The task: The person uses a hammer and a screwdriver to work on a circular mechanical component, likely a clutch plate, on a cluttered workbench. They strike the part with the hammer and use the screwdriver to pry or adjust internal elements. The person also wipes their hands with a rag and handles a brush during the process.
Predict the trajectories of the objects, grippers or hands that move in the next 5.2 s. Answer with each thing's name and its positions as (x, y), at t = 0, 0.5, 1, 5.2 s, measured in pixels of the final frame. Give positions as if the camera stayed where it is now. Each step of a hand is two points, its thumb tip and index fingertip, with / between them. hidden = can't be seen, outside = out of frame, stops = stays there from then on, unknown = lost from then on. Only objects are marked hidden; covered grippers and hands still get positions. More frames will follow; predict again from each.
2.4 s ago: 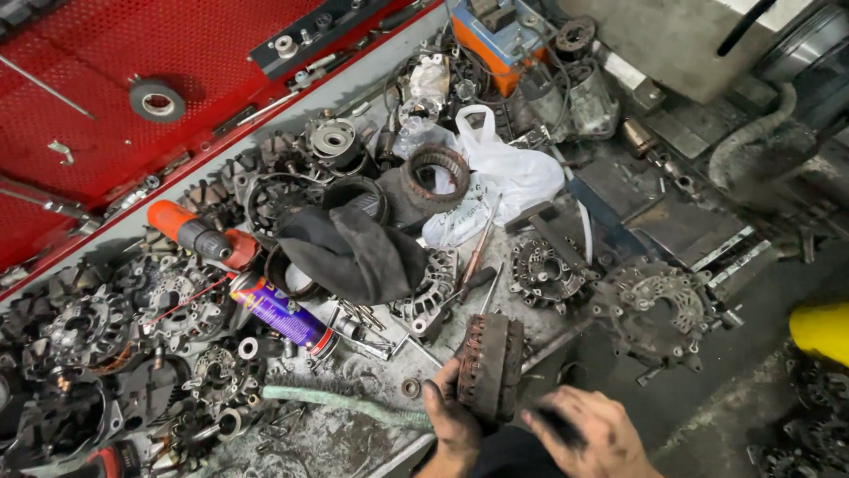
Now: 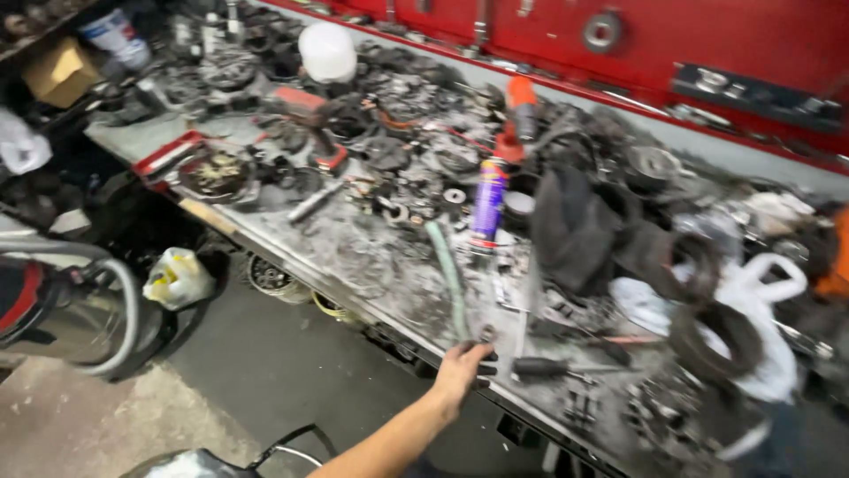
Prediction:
left hand: (489, 348)/(491, 347) (351, 342)/(361, 344) (343, 366)/(354, 366) unknown

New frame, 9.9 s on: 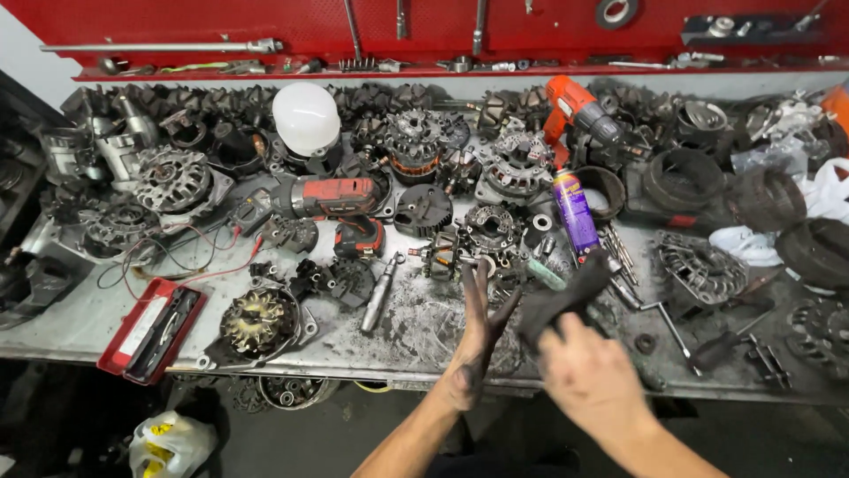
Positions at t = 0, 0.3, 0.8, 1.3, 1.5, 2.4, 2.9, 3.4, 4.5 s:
dark grey rag: (557, 305) (519, 316) (546, 277) (499, 324) (509, 333) (504, 345) (468, 422) (510, 325) (464, 343)
left hand: (456, 378)/(464, 268) (506, 409)/(487, 283) (446, 416)/(462, 285) (479, 400)/(481, 274) (477, 427)/(497, 283) (407, 358)/(436, 249) (395, 340)/(431, 223) (378, 331)/(439, 239) (363, 318)/(432, 256)
right hand: (551, 356)/(550, 336) (527, 358)/(516, 331) (550, 314)/(543, 293) (508, 368)/(496, 331) (518, 339)/(507, 312) (495, 379)/(510, 352) (480, 452)/(478, 429) (490, 373)/(498, 331) (481, 384)/(471, 365)

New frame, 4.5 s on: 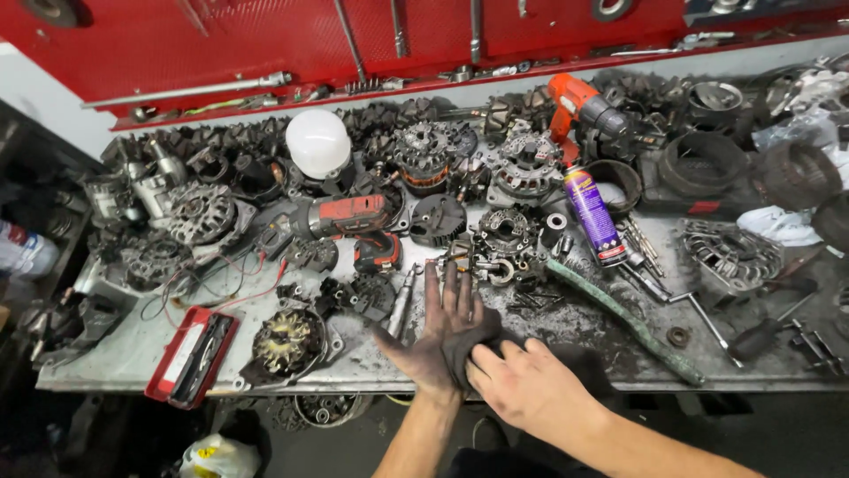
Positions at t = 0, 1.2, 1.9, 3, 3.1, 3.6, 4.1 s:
dark grey rag: (478, 345) (489, 304) (510, 324) (629, 349) (632, 343) (722, 299) (703, 301)
left hand: (367, 331)/(433, 262) (419, 380)/(417, 288) (470, 331)/(495, 326) (585, 327)/(578, 319) (593, 321)/(587, 314) (736, 308)/(689, 265) (720, 315)/(692, 304)
right hand: (492, 388)/(481, 369) (476, 355)/(462, 329) (487, 381)/(497, 341) (697, 410)/(708, 348) (715, 392)/(728, 332) (738, 365)/(746, 302) (765, 347)/(762, 299)

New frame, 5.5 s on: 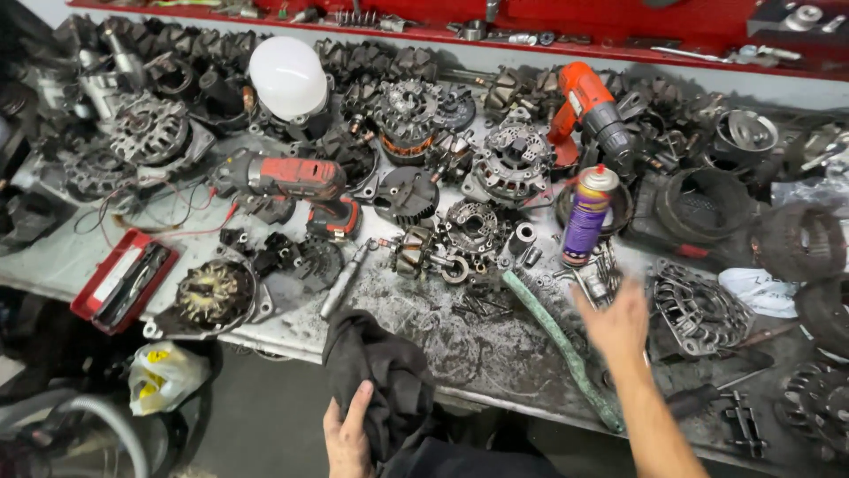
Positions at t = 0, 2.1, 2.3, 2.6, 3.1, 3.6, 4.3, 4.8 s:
dark grey rag: (378, 378) hidden hidden (816, 426) (803, 298) stops
black-handled screwdriver: (703, 393) (703, 393) (703, 393) (711, 388) (723, 379) (709, 389) (797, 471) outside
right hand: (566, 298)/(626, 277) outside/(810, 477) outside/(793, 477) outside/(811, 464) outside/(781, 473) outside outside outside

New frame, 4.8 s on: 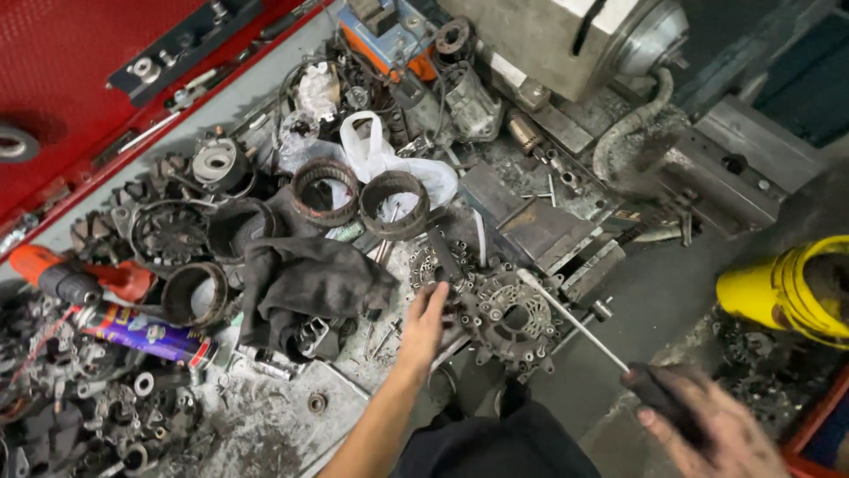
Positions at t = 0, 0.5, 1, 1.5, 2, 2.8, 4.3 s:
black-handled screwdriver: (630, 373) (615, 300) (578, 266) (535, 245) (600, 258) (553, 229) (521, 209)
left hand: (445, 288)/(445, 284) (460, 279)/(481, 290) (463, 281)/(480, 282) (466, 278)/(479, 278) (473, 283)/(482, 283) (482, 327)/(490, 287) (498, 334)/(486, 298)
right hand: (647, 414)/(647, 369) (667, 324)/(633, 281) (572, 285)/(561, 259) (521, 242)/(529, 191) (637, 267)/(621, 228) (593, 225)/(565, 206) (557, 204)/(528, 186)

